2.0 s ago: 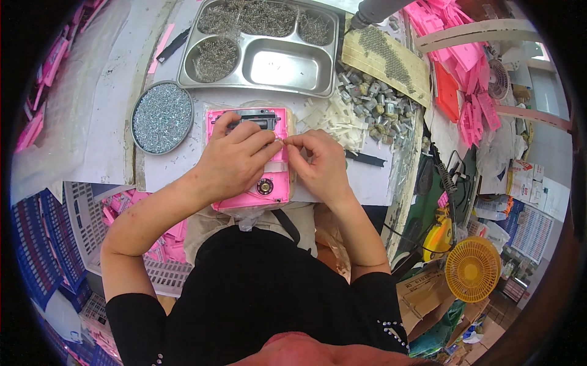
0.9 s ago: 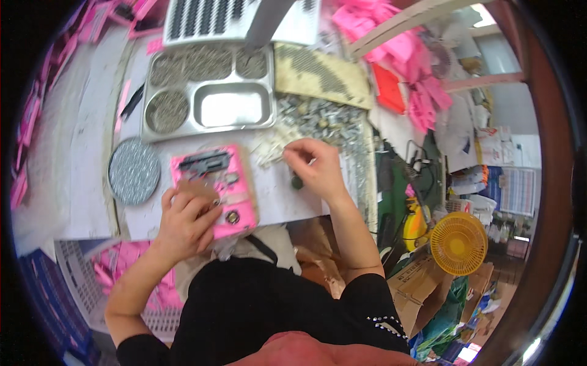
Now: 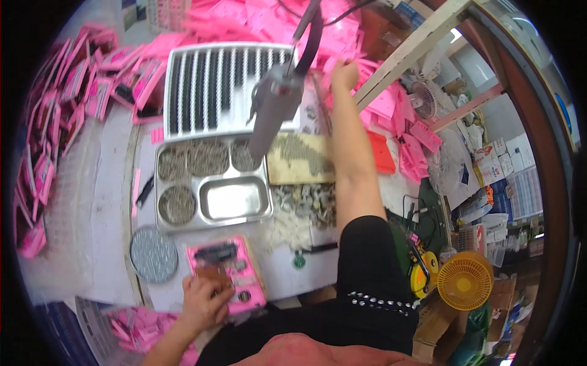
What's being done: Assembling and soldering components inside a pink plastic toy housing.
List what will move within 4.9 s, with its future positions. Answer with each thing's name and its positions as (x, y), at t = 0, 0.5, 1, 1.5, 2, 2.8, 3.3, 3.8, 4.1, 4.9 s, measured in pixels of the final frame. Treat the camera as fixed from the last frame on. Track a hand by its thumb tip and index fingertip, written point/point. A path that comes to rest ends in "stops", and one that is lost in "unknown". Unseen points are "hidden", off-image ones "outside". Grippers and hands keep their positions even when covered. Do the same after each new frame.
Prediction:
pink plastic back cover: (347, 62) (303, 226) (268, 216) (303, 250) (278, 249) (237, 266) (303, 258) (291, 262) (281, 263) (223, 272)
left hand: (223, 306)/(232, 292) (214, 291)/(217, 280) (236, 290)/(229, 255) (238, 294)/(234, 267) (238, 290)/(230, 264) (225, 290)/(203, 256) (242, 283)/(243, 263) (241, 287)/(243, 264) (238, 285)/(241, 265) (210, 294)/(192, 263)
right hand: (337, 58)/(342, 63) (346, 259)/(345, 237) (305, 239)/(305, 198) (325, 274)/(326, 239) (303, 264)/(311, 231) (263, 280)/(272, 245) (330, 265)/(331, 243) (324, 269)/(320, 244) (314, 269)/(310, 242) (251, 279)/(250, 249)

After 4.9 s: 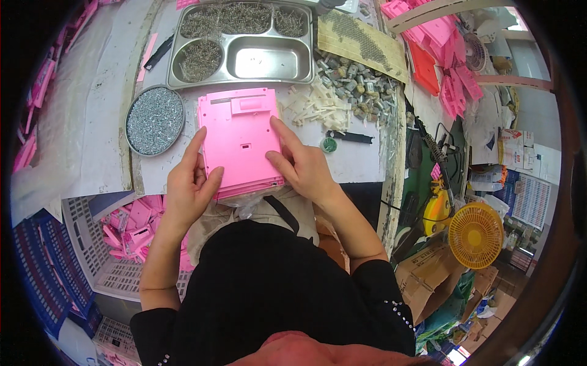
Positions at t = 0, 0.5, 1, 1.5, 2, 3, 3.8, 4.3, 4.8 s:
left hand: (217, 171)/(202, 128) (223, 171)/(208, 129) (218, 177)/(201, 147) (190, 164)/(185, 143) (166, 128)/(162, 124) (217, 121)/(202, 128) (165, 129)/(158, 127) (159, 117)/(154, 119) (165, 122)/(157, 124)
right hand: (271, 156)/(278, 119) (280, 168)/(284, 133) (272, 167)/(267, 137) (273, 169)/(269, 139) (182, 109)/(180, 104) (237, 81)/(243, 79) (260, 97)/(265, 91) (260, 98)/(266, 92) (264, 100)/(266, 94)

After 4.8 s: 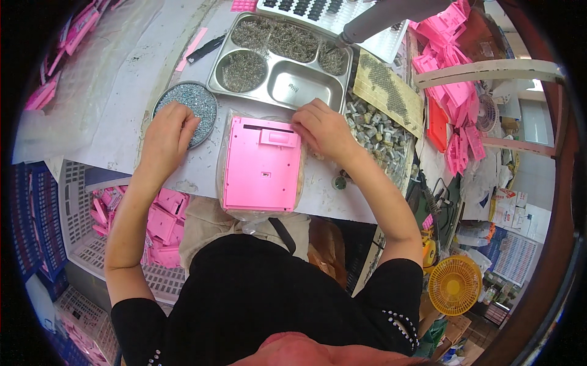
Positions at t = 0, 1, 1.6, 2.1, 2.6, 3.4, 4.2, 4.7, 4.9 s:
gray electric screwdriver: (394, 13) (394, 13) (394, 13) (378, 29) (416, 186) (384, 202) (365, 234) (369, 224) (349, 230)
left hand: (195, 121)/(187, 119) (284, 190)/(278, 185) (208, 129)/(205, 122) (190, 113)/(183, 114) (254, 189)/(255, 183) (274, 209)/(268, 203) (260, 191)/(261, 180) (262, 191)/(269, 176) (265, 192)/(269, 177)
right hand: (294, 127)/(297, 122) (308, 168)/(298, 151) (369, 120)/(378, 107) (345, 34)/(353, 9) (345, 197)/(356, 146) (299, 215)/(313, 182) (296, 222)/(308, 207) (292, 210)/(306, 206) (284, 204)/(297, 200)

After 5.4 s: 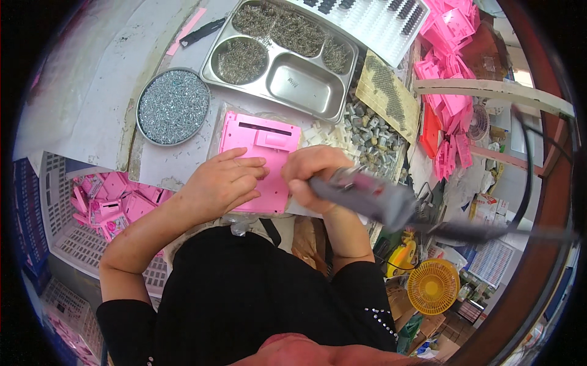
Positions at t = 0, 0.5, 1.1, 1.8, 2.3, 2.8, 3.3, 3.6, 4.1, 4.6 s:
gray electric screwdriver: (362, 197) (368, 135) (350, 207) (415, 250) (380, 127) (326, 94) (347, 110) (359, 150) (338, 189) (337, 188)
left hand: (255, 195)/(259, 180) (256, 199)/(257, 185) (255, 199)/(255, 186) (276, 214)/(280, 206) (188, 119)/(184, 107) (185, 112)/(179, 107) (190, 109)/(186, 106) (210, 151)/(204, 147) (220, 174)/(217, 170) (218, 180)/(213, 173)
right hand: (299, 175)/(314, 174) (295, 117)/(309, 111) (282, 176)/(292, 174) (355, 262)/(363, 236) (279, 119)/(295, 87) (236, 96)/(250, 83) (239, 107)/(250, 79) (258, 156)/(266, 109) (224, 196)/(242, 153) (227, 192)/(244, 154)

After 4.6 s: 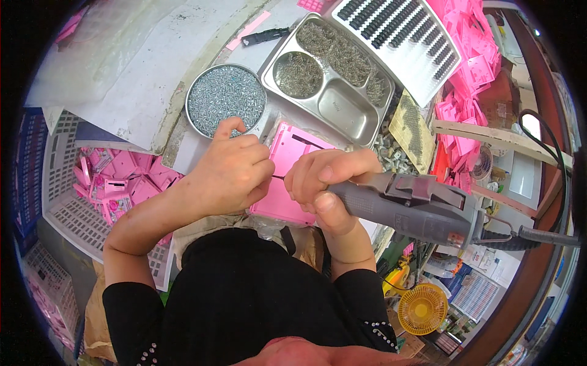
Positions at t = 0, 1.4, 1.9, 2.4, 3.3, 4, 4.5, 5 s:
gray electric screwdriver: (404, 210) (353, 219) (399, 162) (380, 145) (353, 235) (446, 232) (384, 212) (362, 211)
left hand: (261, 184)/(259, 176) (244, 171)/(229, 172) (240, 177)/(236, 172) (246, 177)/(246, 169) (241, 194)/(262, 187) (262, 185)/(280, 180) (303, 170)/(321, 157) (303, 170)/(327, 154)
right hand: (313, 199)/(329, 170) (258, 204)/(271, 197) (314, 144)/(329, 132) (300, 136)/(315, 119) (264, 232)/(275, 220) (408, 229)/(420, 204) (357, 217)/(368, 198) (332, 214)/(347, 200)

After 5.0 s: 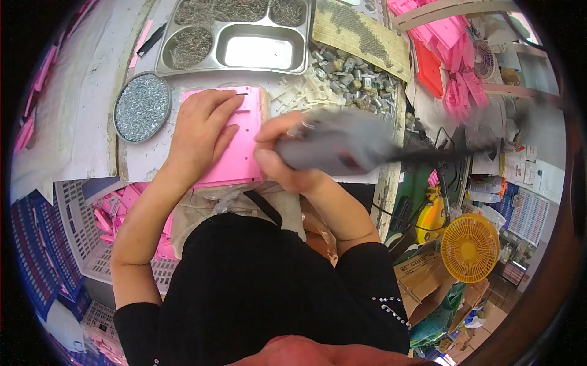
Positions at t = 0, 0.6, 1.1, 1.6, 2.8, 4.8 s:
pink toy housing with electronics: (225, 142) (154, 183) hidden hidden hidden hidden
pink plastic back cover: (223, 136) (156, 175) hidden hidden hidden hidden
gray electric screwdriver: (335, 145) (412, 47) (407, 42) (434, 71) outside outside
left hand: (232, 126)/(241, 97) (138, 178)/(127, 159) (91, 144)/(89, 143) unknown
right hand: (256, 156)/(263, 132) (338, 59)/(352, 35) (341, 40)/(355, 19) (379, 63)/(399, 41) (262, 131)/(276, 126) (223, 190)/(217, 172)

